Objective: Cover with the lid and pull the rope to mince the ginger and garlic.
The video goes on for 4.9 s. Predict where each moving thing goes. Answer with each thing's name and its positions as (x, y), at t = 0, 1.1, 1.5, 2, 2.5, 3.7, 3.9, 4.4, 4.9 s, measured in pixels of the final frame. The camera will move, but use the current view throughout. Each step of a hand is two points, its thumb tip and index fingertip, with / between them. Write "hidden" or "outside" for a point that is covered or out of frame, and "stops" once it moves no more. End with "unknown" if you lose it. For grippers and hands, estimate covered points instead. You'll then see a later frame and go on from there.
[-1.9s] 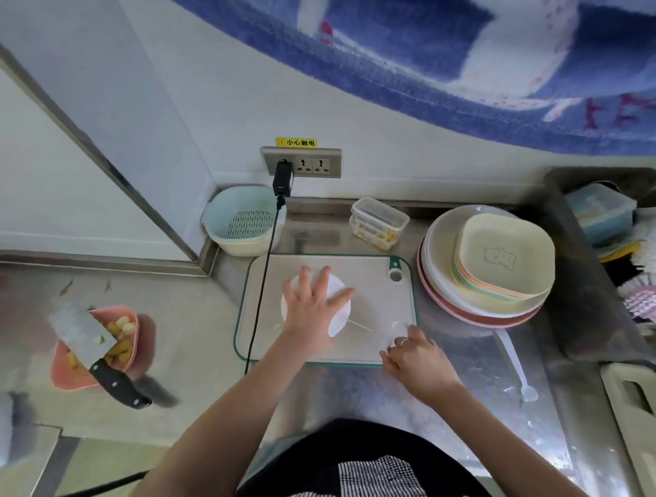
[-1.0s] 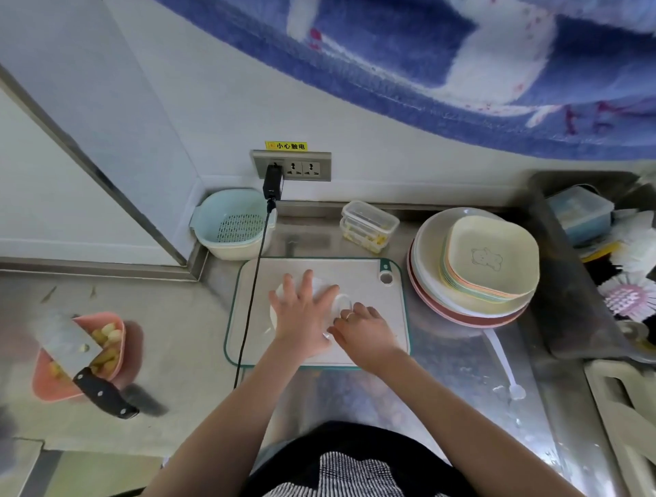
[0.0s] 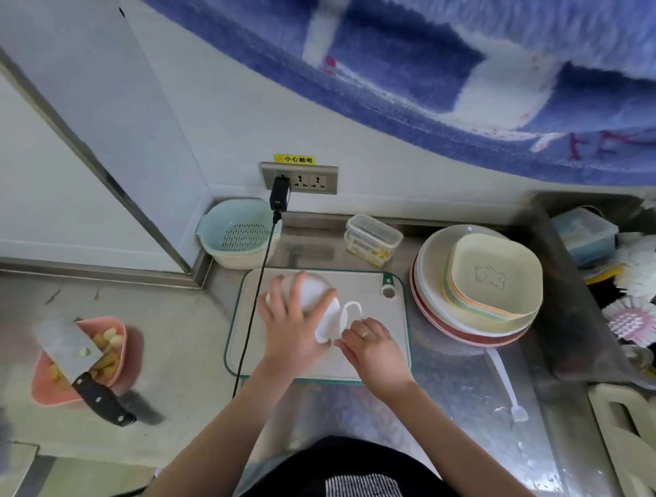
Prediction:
white pull-cord food chopper: (304, 307) (307, 320) (313, 318) (308, 321) (310, 306) (330, 325) (333, 313) (353, 299) (322, 311)
white pull-cord handle: (351, 316) (356, 325) (353, 328) (380, 329) (349, 316) (370, 338) (378, 326) (390, 302) (379, 333)
left hand: (327, 345)/(327, 292) (327, 349)/(336, 301) (326, 344)/(345, 306) (324, 349)/(336, 301) (323, 346)/(340, 300) (341, 356)/(362, 312) (344, 359)/(362, 305) (355, 326)/(381, 298) (322, 334)/(349, 304)
right hand: (341, 349)/(351, 349) (356, 349)/(352, 351) (338, 334)/(349, 356) (364, 335)/(370, 354) (334, 332)/(350, 352) (358, 346)/(367, 352) (363, 338)/(369, 347) (365, 337)/(371, 351) (366, 342)/(376, 343)

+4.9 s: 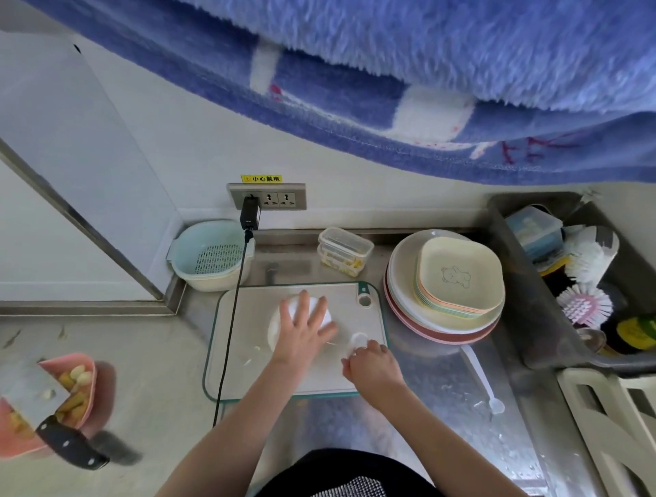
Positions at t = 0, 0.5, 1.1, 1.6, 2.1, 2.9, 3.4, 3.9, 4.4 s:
white pull-cord food chopper: (300, 326) (305, 322) (294, 322) (309, 316) (318, 317) (312, 309) (291, 312) (313, 313) (291, 320)
white pull-cord handle: (358, 342) (358, 330) (397, 341) (368, 330) (353, 324) (349, 318) (417, 346) (349, 324) (414, 345)
left hand: (302, 349)/(326, 316) (315, 354)/(335, 307) (312, 351)/(323, 298) (319, 343)/(340, 297) (331, 343)/(350, 301) (322, 343)/(341, 297) (297, 339)/(318, 293) (321, 348)/(342, 299) (302, 350)/(318, 299)
right hand: (346, 352)/(356, 352) (348, 342)/(354, 350) (387, 349)/(395, 354) (359, 338)/(366, 347) (339, 333)/(347, 344) (338, 330)/(348, 342) (408, 352)/(416, 357) (339, 333)/(348, 344) (405, 350)/(411, 357)

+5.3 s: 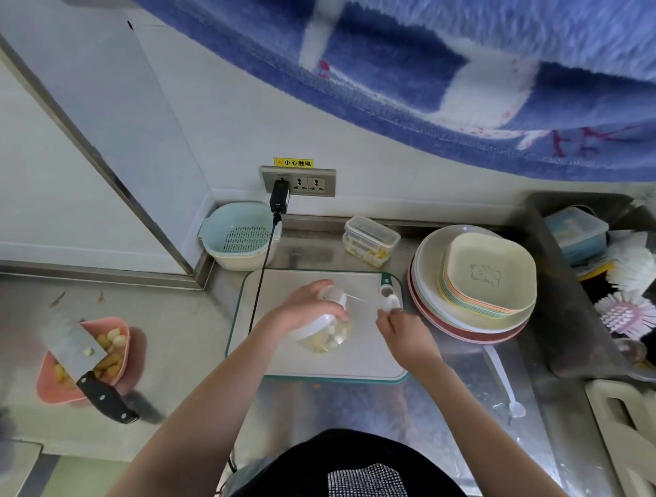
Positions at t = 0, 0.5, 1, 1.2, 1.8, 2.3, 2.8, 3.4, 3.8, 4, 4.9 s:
white pull-cord food chopper: (322, 320) (332, 326) (339, 325) (361, 310) (366, 273) (344, 308) (328, 317) (321, 314) (329, 303) (325, 313) (299, 308)
white pull-cord handle: (391, 303) (371, 299) (371, 295) (379, 291) (403, 279) (385, 307) (375, 330) (470, 358) (380, 322) (358, 325) (443, 340)
left hand: (349, 314)/(338, 281) (360, 313)/(356, 292) (366, 295)/(356, 311) (347, 277)/(341, 280) (369, 269)/(354, 235) (364, 307)/(338, 271) (344, 325)/(338, 282) (336, 322)/(333, 280) (338, 325)/(349, 279) (327, 331)/(349, 291) (307, 331)/(319, 291)
right hand: (379, 310)/(389, 337) (370, 288)/(371, 326) (368, 288)/(360, 305) (385, 287)/(367, 296) (385, 281)/(383, 276) (367, 308)/(366, 316) (367, 329)/(376, 344) (465, 363)/(467, 365) (366, 326)/(382, 347) (348, 330)/(367, 351) (432, 342)/(438, 352)

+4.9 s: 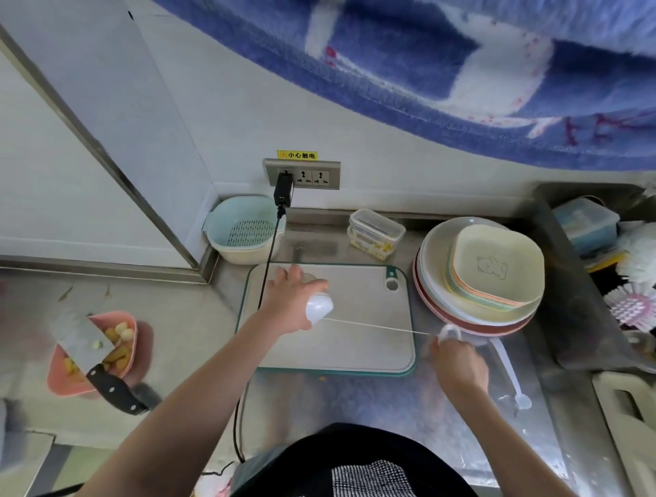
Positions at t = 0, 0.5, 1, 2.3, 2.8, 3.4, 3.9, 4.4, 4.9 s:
white pull-cord food chopper: (304, 301) (297, 304) (318, 321) (341, 319) (339, 305) (328, 309) (320, 311) (322, 297) (318, 303)
white pull-cord handle: (449, 333) (424, 327) (386, 321) (386, 317) (381, 322) (348, 321) (349, 314) stops
left hand: (312, 324)/(324, 285) (306, 324)/(312, 284) (337, 329)/(335, 282) (351, 315)/(346, 284) (342, 298)/(328, 285) (321, 284)/(316, 290) (321, 357)/(353, 290) (330, 331)/(357, 293) (323, 333)/(352, 292)
right hand: (438, 335)/(443, 345) (412, 330)/(421, 338) (377, 321)/(391, 340) (360, 320)/(356, 324) (348, 320)/(356, 327) (339, 342)/(348, 334) (332, 335)/(343, 328) (334, 325)/(342, 319) (333, 332)/(341, 328)

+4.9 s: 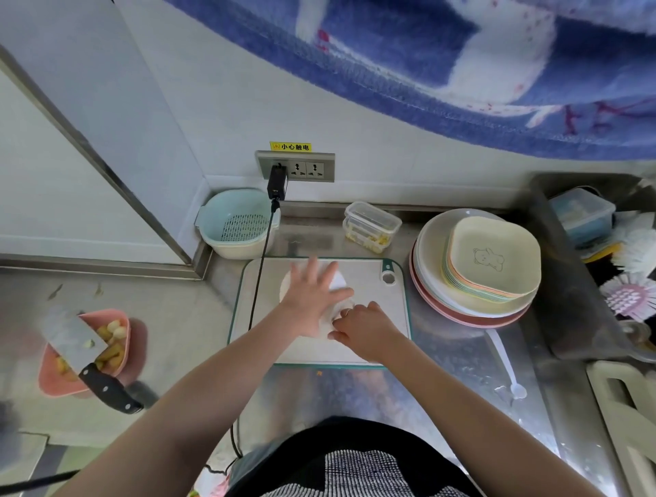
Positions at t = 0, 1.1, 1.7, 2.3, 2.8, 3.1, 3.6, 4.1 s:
white pull-cord food chopper: (314, 297) (307, 299) (336, 296) (340, 300) (313, 286) (339, 292) (325, 286) (338, 294)
white pull-cord handle: (343, 308) (461, 337) (369, 309) (374, 308) (427, 328) (372, 300) (395, 323) (375, 301)
left hand: (319, 327)/(348, 286) (305, 328)/(342, 289) (338, 329)/(370, 288) (344, 332)/(376, 288) (318, 319)/(344, 269) (344, 323)/(376, 281) (331, 316)/(358, 270) (343, 327)/(375, 283)
right hand: (329, 327)/(338, 322) (450, 345)/(458, 346) (349, 326)/(364, 330) (357, 327)/(373, 328) (420, 345)/(419, 339) (349, 318)/(360, 313) (387, 334)/(392, 332) (362, 319)/(370, 322)

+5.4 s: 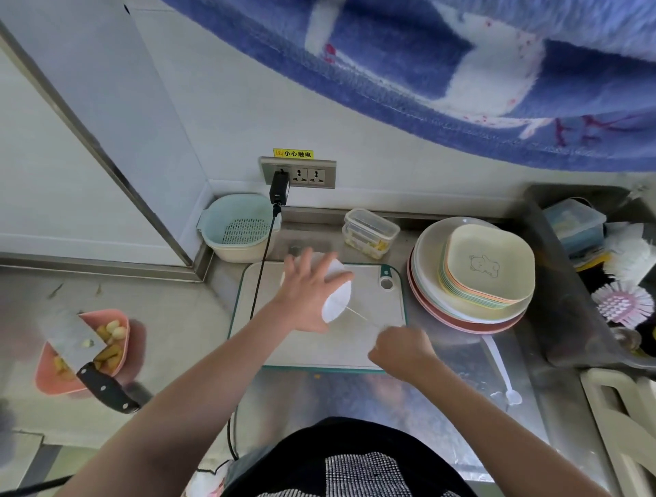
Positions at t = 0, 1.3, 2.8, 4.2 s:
white pull-cord food chopper: (317, 289) (328, 296) (331, 297) (349, 312)
white pull-cord handle: (390, 330) (390, 321) (364, 307) (360, 310)
left hand: (321, 325)/(347, 273) (328, 332)/(356, 279) (330, 331)/(360, 286) (363, 344)/(361, 276)
right hand: (377, 342)/(385, 346) (375, 335)/(385, 339) (343, 328)/(354, 322) (369, 292)/(345, 308)

